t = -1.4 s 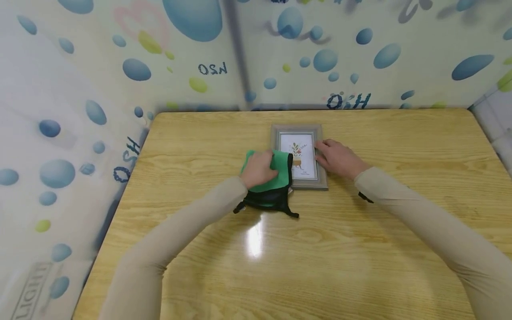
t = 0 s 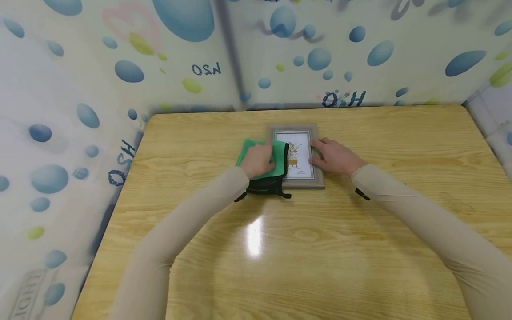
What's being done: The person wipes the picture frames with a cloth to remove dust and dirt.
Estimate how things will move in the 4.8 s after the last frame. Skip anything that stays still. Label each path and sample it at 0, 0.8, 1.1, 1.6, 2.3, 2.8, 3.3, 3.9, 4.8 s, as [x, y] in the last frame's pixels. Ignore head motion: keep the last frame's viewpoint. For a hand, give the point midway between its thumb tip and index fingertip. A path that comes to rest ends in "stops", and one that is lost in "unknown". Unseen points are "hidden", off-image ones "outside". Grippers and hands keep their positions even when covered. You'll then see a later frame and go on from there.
green and black cloth: [265, 166] [268, 189] [267, 163] [266, 145] [264, 177] [262, 189] [260, 192] [263, 192] [268, 144]
left hand: [268, 153] [270, 177] [269, 145] [268, 132] [268, 167] [267, 180] [266, 183] [270, 173] [271, 125]

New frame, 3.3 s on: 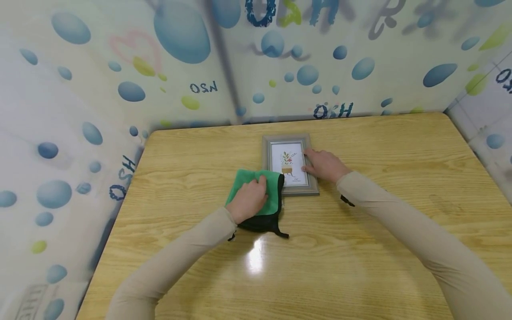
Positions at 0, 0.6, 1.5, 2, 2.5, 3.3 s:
green and black cloth: [257, 199] [260, 199] [264, 154] [263, 153] [253, 169] [238, 182]
left hand: [261, 191] [266, 181] [265, 136] [264, 135] [253, 150] [241, 168]

